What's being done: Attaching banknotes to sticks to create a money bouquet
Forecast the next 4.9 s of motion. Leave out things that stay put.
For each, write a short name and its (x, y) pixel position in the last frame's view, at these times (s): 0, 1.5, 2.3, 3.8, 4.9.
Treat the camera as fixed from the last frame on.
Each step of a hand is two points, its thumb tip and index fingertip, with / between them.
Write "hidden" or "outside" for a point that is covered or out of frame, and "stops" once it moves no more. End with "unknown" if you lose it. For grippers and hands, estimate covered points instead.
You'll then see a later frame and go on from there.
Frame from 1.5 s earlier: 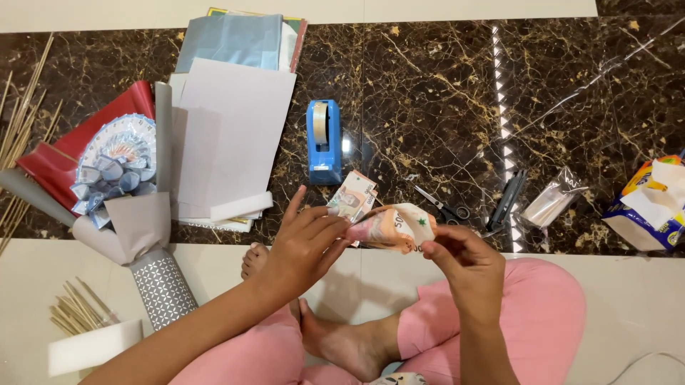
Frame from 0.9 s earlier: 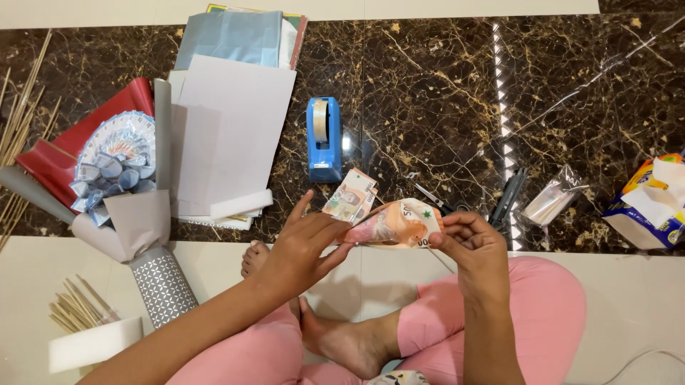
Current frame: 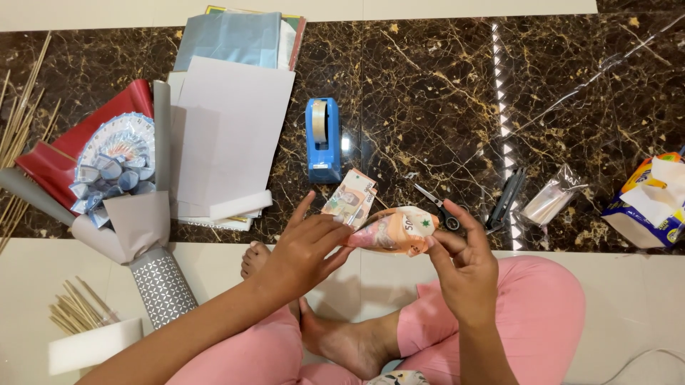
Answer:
orange banknote flower on white foam stick: (383, 232) (376, 278) (375, 279) (375, 300) (375, 300)
left hand: (354, 241)/(351, 234) (353, 284)/(366, 275) (352, 286)/(365, 280) (351, 304)/(366, 297) (350, 305)/(365, 296)
right hand: (429, 241)/(450, 204) (442, 251)/(453, 219) (443, 250)/(448, 219) (426, 299)/(430, 290) (430, 293)/(422, 285)

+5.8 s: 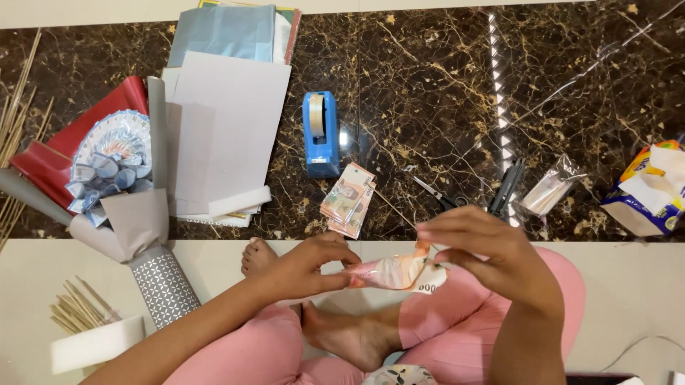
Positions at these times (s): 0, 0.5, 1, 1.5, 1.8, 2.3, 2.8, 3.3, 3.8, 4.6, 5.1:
orange banknote flower on white foam stick: (377, 274) (363, 285) (359, 289) (358, 289) (354, 236) (351, 219) (357, 213) (362, 210) (358, 207) (349, 228) (350, 226)
left hand: (354, 280)/(362, 270) (341, 289)/(353, 277) (336, 294)/(349, 284) (338, 293)/(350, 283) (334, 259)/(339, 241) (333, 244)/(333, 227) (340, 259)/(330, 207) (331, 248)/(326, 236) (334, 249)/(329, 237) (341, 274)/(341, 221) (341, 270)/(338, 217)
right hand: (437, 260)/(423, 233) (415, 279)/(412, 262) (414, 273)/(408, 259) (417, 272)/(411, 260) (438, 237)/(446, 218) (349, 241)/(355, 225) (354, 231)/(358, 218) (349, 234)/(354, 219) (344, 236)/(353, 221) (340, 244)/(352, 237) (344, 239)/(352, 236)

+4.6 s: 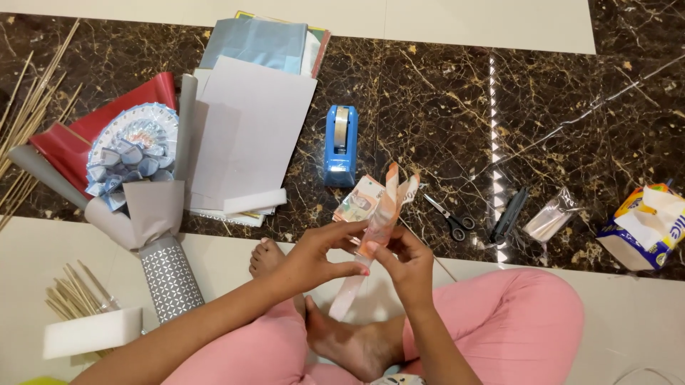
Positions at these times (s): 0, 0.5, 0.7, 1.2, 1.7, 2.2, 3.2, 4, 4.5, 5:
orange banknote flower on white foam stick: (377, 231) (376, 230) (376, 230) (370, 231) (374, 233) (362, 229) (328, 213) (301, 223) (293, 246) (275, 210)
left hand: (367, 273)/(371, 223) (366, 270)/(366, 220) (366, 270)/(366, 220) (363, 267)/(363, 222) (363, 258)/(363, 235) (356, 251)/(354, 236) (325, 229)/(323, 218) (282, 240)/(275, 225) (276, 241)/(270, 228) (278, 232)/(269, 223)
right hand: (366, 245)/(376, 240) (368, 242)/(376, 240) (372, 243)/(379, 240) (358, 244)/(366, 237) (356, 253)/(369, 242) (367, 249)/(376, 232) (325, 253)/(333, 238) (342, 165)/(348, 164) (339, 164)/(341, 162) (341, 178)/(340, 181)

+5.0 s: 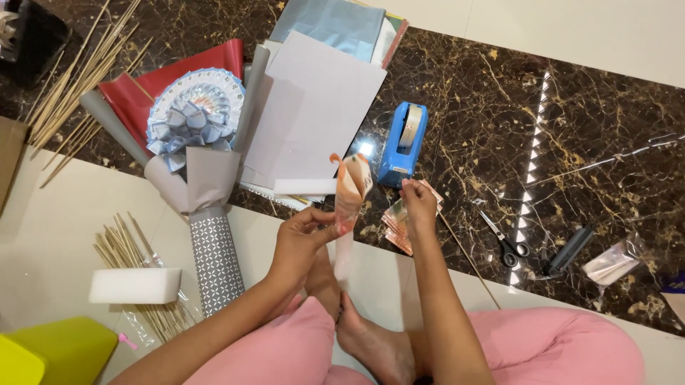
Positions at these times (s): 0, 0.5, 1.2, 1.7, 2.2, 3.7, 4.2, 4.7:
orange banknote flower on white foam stick: (348, 205) (349, 210) (341, 206) (330, 195) (342, 195) (345, 196) (352, 199) (381, 199)
left hand: (349, 229)/(339, 217) (359, 227)/(347, 214) (353, 222)/(343, 208) (351, 204)/(333, 199) (362, 207)/(345, 197) (363, 200)/(353, 193) (358, 199)/(353, 196) (388, 263)/(391, 256)
right hand: (404, 180)/(401, 182) (399, 185)/(402, 184) (404, 180)/(405, 183) (382, 222)/(376, 220) (362, 219)/(356, 215) (353, 212)/(353, 210) (355, 213)/(366, 199) (385, 216)/(395, 206)

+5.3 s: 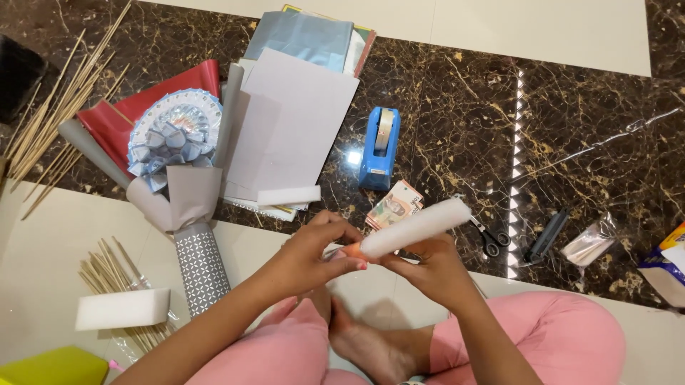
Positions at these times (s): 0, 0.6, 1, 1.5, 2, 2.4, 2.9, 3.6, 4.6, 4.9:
orange banknote flower on white foam stick: (375, 245) (360, 258) (360, 260) (366, 268) (389, 255) (391, 269) (396, 275) (409, 287) (433, 276) (434, 274)
left hand: (363, 268)/(362, 246) (362, 271)/(367, 256) (361, 277)/(363, 262) (370, 276)/(384, 255) (366, 244)/(367, 207) (383, 258)/(385, 234) (382, 260)/(389, 242) (394, 274)/(401, 259) (415, 274)/(420, 255) (412, 282)/(413, 262)
right hand: (377, 259)/(380, 253) (373, 263)/(373, 261) (377, 267)/(383, 253) (373, 267)/(375, 216) (402, 211)/(377, 216) (384, 246)/(373, 227) (402, 266)/(410, 230) (394, 292)/(399, 263) (453, 301)/(466, 281) (473, 283)/(470, 270)

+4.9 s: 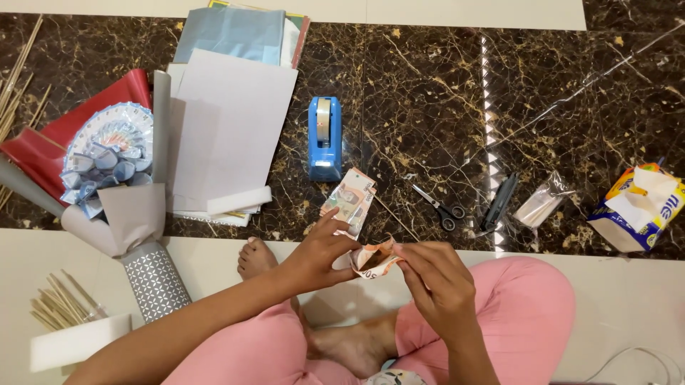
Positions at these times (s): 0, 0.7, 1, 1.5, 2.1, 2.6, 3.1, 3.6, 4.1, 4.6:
orange banknote flower on white foam stick: (374, 258) (365, 261) (365, 248) (367, 247) (367, 265) (360, 260) (357, 250) (357, 251) stops
left hand: (361, 268)/(359, 247) (356, 269)/(345, 253) (360, 273)/(334, 257) (363, 275)/(335, 263) (362, 277)/(348, 260) (365, 276)/(367, 239) (361, 265)/(365, 234) (358, 263)/(363, 233) (357, 262)/(361, 237) (359, 278)/(362, 245)
right hand: (402, 262)/(397, 250) (384, 271)/(397, 264) (380, 275)/(390, 251) (384, 262)/(396, 251) (388, 277)/(373, 249) (384, 267)/(370, 251) (382, 274)/(375, 254) (387, 263)/(383, 257) (378, 283)/(382, 257) (377, 267)/(386, 262)

